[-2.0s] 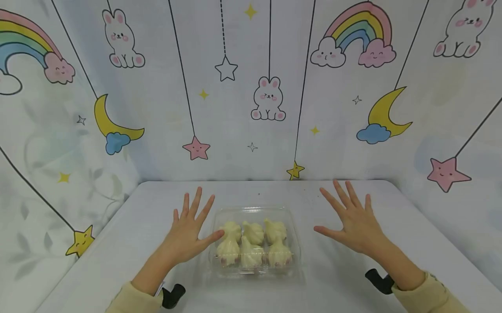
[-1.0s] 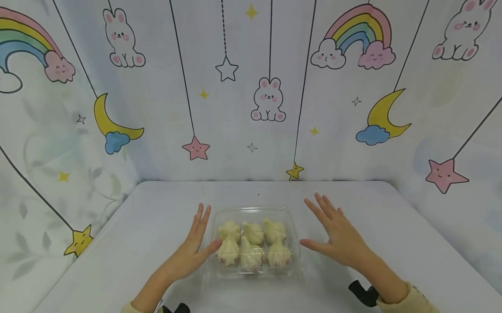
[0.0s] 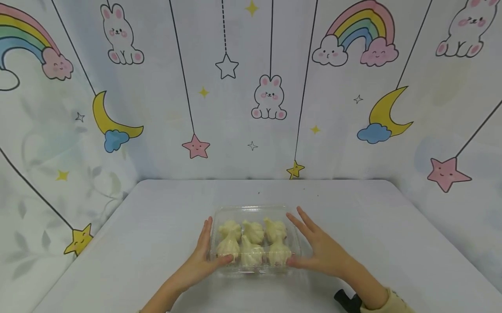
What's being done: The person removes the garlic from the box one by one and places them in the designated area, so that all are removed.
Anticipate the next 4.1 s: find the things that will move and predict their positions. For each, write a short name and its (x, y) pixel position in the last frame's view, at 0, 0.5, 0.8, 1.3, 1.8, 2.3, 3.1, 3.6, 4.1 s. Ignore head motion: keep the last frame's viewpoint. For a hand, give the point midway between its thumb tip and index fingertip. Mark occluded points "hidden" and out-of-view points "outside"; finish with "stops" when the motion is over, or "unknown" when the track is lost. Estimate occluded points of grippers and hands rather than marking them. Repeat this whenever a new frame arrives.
left hand: (221, 236) (224, 245) (225, 245) (225, 243) (226, 241) (223, 240) (220, 240) (219, 238) (214, 235)
right hand: (290, 238) (285, 242) (284, 245) (283, 242) (284, 242) (284, 239) (283, 237) (283, 235) (285, 228)

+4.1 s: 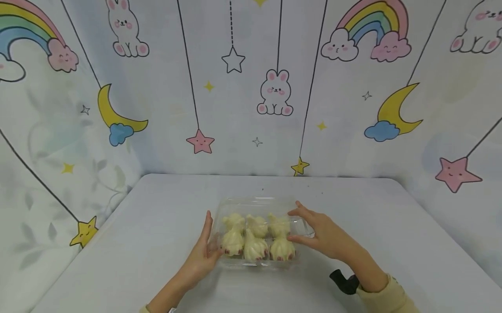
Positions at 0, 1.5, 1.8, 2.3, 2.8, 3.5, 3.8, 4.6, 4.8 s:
clear plastic box with hinged lid: (258, 233) (258, 223) stops
left hand: (218, 231) (228, 236) (228, 237) unknown
right hand: (290, 226) (290, 173) (294, 177) (295, 186) (293, 193) (294, 191) (287, 193) (277, 205) (272, 209)

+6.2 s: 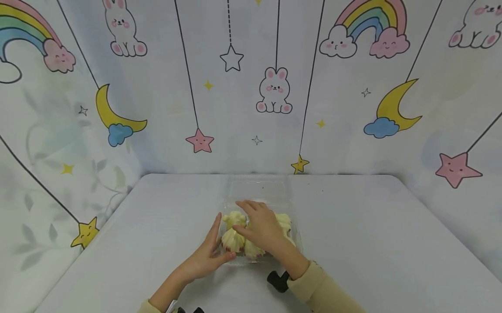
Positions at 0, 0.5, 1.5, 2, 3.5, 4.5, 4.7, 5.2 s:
pale yellow garlic bulb: (235, 220) (232, 219) (232, 218) (232, 215) (241, 208) (295, 207) (300, 207) (311, 205)
right hand: (236, 216) (229, 219) (230, 219) (229, 215) (238, 206) (295, 203) (301, 202) (313, 200)

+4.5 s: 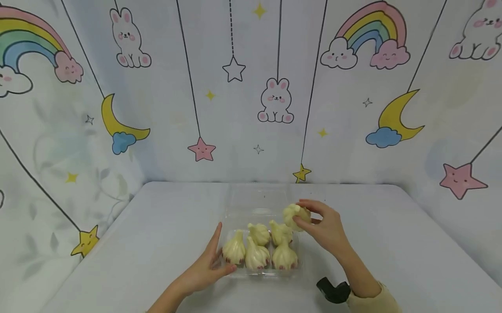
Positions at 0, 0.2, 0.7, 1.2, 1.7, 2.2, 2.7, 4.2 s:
pale yellow garlic bulb: (296, 217) (301, 217) (313, 215) (316, 216) (318, 219) (318, 222) stops
right hand: (296, 212) (302, 212) (315, 210) (319, 209) (319, 214) (320, 218) (318, 221) (311, 211)

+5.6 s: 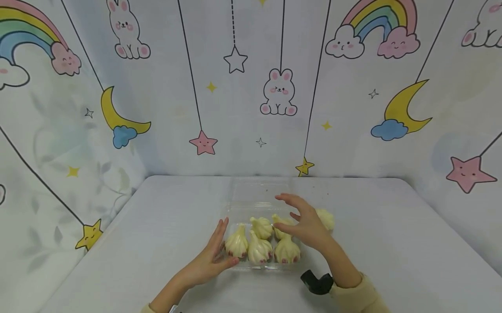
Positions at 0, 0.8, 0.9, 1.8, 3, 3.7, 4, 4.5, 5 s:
pale yellow garlic bulb: (263, 228) (263, 228) (263, 228) (260, 226) (256, 223) (256, 222) (260, 221) (265, 223) (278, 219)
right hand: (276, 212) (260, 219) (259, 220) (251, 227) (251, 222) (252, 222) (256, 220) (263, 218) (278, 216)

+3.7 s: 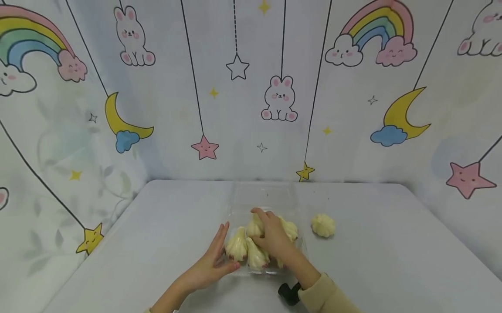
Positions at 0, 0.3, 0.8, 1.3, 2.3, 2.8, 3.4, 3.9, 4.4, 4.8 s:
pale yellow garlic bulb: (257, 226) (261, 225) (266, 226) (279, 223) (303, 216) (313, 214) (325, 212) (334, 211) (342, 212) (345, 214)
right hand: (253, 225) (257, 223) (264, 222) (279, 220) (305, 214) (316, 211) (328, 208) (337, 207) (345, 208) (348, 210)

